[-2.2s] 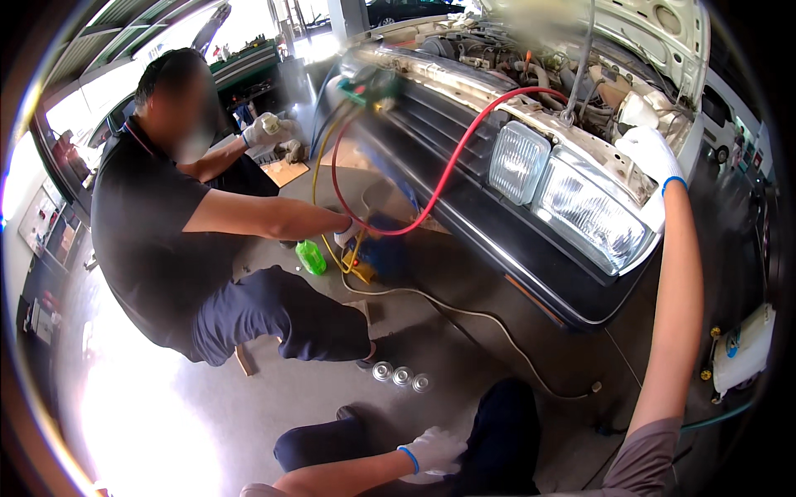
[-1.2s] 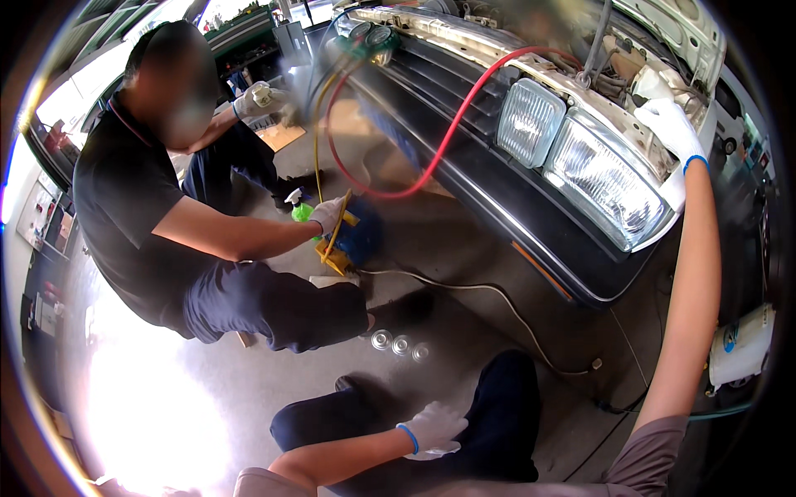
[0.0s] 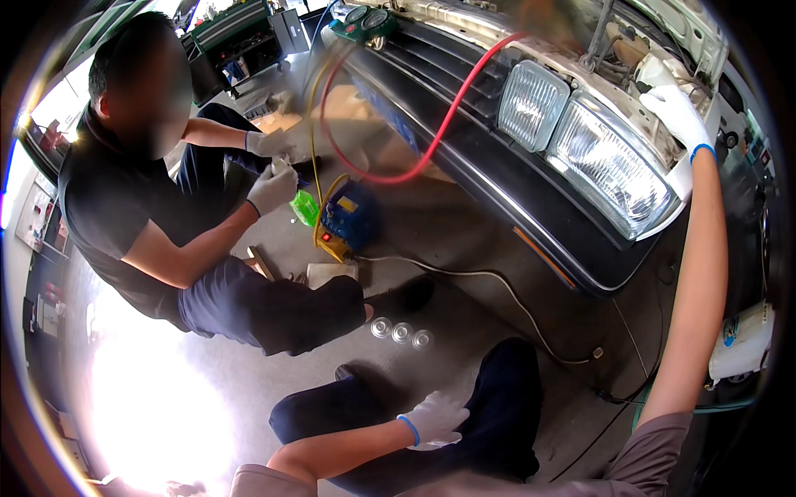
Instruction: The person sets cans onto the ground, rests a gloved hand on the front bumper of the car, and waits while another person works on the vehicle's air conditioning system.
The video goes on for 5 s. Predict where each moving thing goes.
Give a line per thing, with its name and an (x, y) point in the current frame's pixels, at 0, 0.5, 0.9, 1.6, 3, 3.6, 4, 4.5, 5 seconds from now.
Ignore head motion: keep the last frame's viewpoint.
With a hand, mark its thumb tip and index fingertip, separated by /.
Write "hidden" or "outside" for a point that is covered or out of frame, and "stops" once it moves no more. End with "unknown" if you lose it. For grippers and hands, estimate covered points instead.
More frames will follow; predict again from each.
right hand: (643, 97)/(651, 103) (644, 97)/(652, 101) (644, 97)/(652, 102) (644, 93)/(654, 99) (647, 91)/(641, 85) stops

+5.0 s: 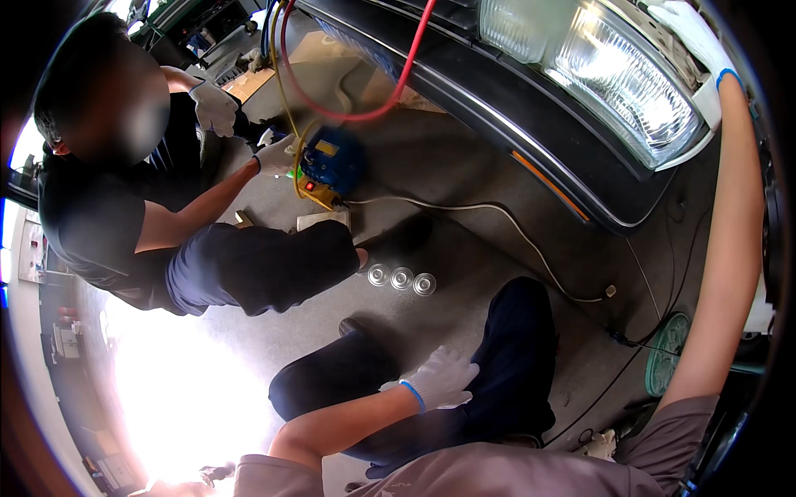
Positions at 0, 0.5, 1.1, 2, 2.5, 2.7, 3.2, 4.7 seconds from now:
right hand: (656, 7)/(645, 1) (655, 8)/(645, 3) (655, 9)/(645, 2) (655, 7)/(647, 3) (653, 11)/(649, 6) (652, 11)/(656, 14) (653, 12)/(657, 11) (652, 14)/(662, 21)

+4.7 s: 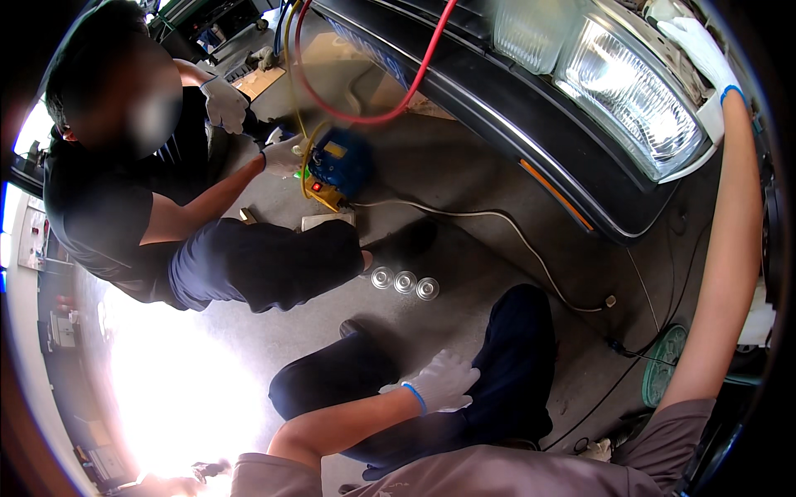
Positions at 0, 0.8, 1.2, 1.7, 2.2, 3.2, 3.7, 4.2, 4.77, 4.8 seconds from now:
right hand: (661, 29)/(670, 36) (661, 28)/(669, 35) (661, 27)/(667, 31) (660, 28)/(667, 32) (660, 29)/(666, 33) (661, 28)/(666, 28) (660, 26)/(658, 23) (653, 31)/(655, 26) (665, 39)/(671, 40) (666, 38)/(671, 39)

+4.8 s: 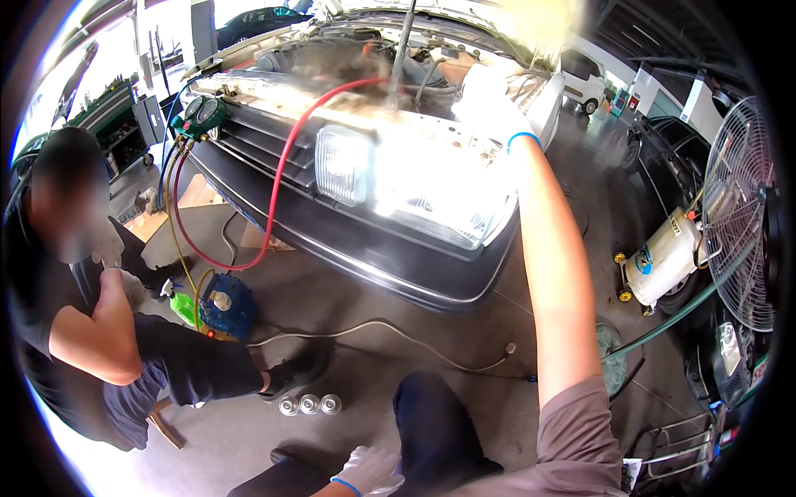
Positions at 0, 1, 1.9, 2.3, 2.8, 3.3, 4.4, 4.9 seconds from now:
left hand: (392, 470)/(392, 460) (390, 469)/(388, 460) (401, 474)/(392, 463) (400, 473)/(391, 464) (404, 478)/(395, 460) stops

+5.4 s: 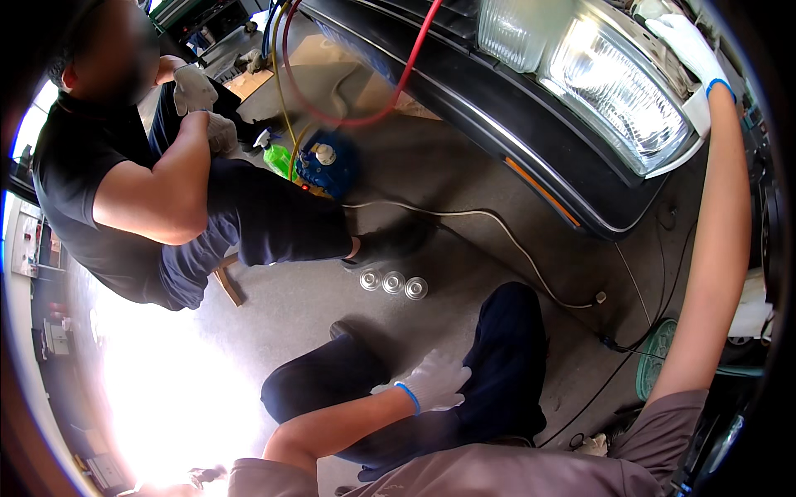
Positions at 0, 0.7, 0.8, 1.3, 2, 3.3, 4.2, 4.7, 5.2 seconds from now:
right hand: (649, 25)/(657, 27) (658, 26)/(664, 32) (660, 27)/(666, 32) (657, 27)/(651, 21) (647, 18)/(662, 35) (649, 21)/(670, 39) (650, 26)/(657, 33) stops

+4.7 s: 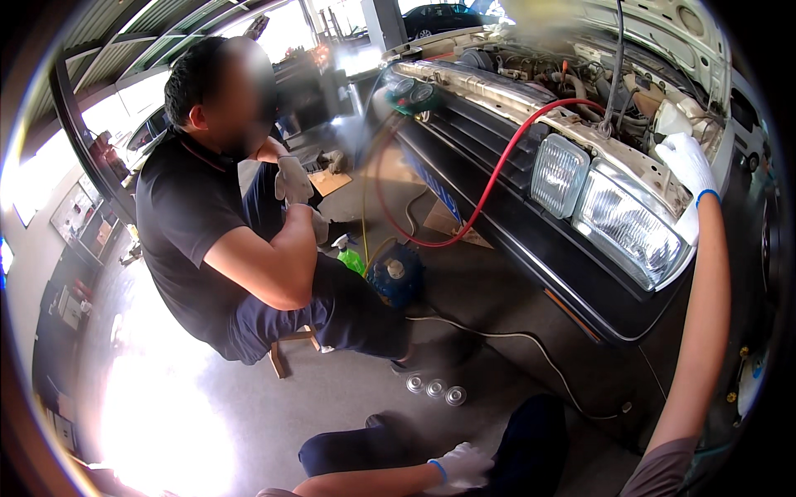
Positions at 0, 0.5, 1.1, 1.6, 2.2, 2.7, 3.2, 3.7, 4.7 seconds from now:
left hand: (483, 483)/(483, 469) (482, 483)/(480, 472) (482, 483)/(481, 470) (482, 483)/(481, 470) (482, 483)/(482, 470) (481, 482)/(479, 471) (482, 482)/(480, 471) (496, 474)/(496, 458) (491, 474)/(491, 461)
right hand: (661, 149)/(668, 150) (663, 147)/(670, 149) (661, 148)/(667, 149) (661, 148)/(667, 150) (662, 148)/(668, 149) (661, 148)/(668, 149) (660, 149)/(668, 152) (673, 162)/(671, 160) (663, 152)/(671, 158)

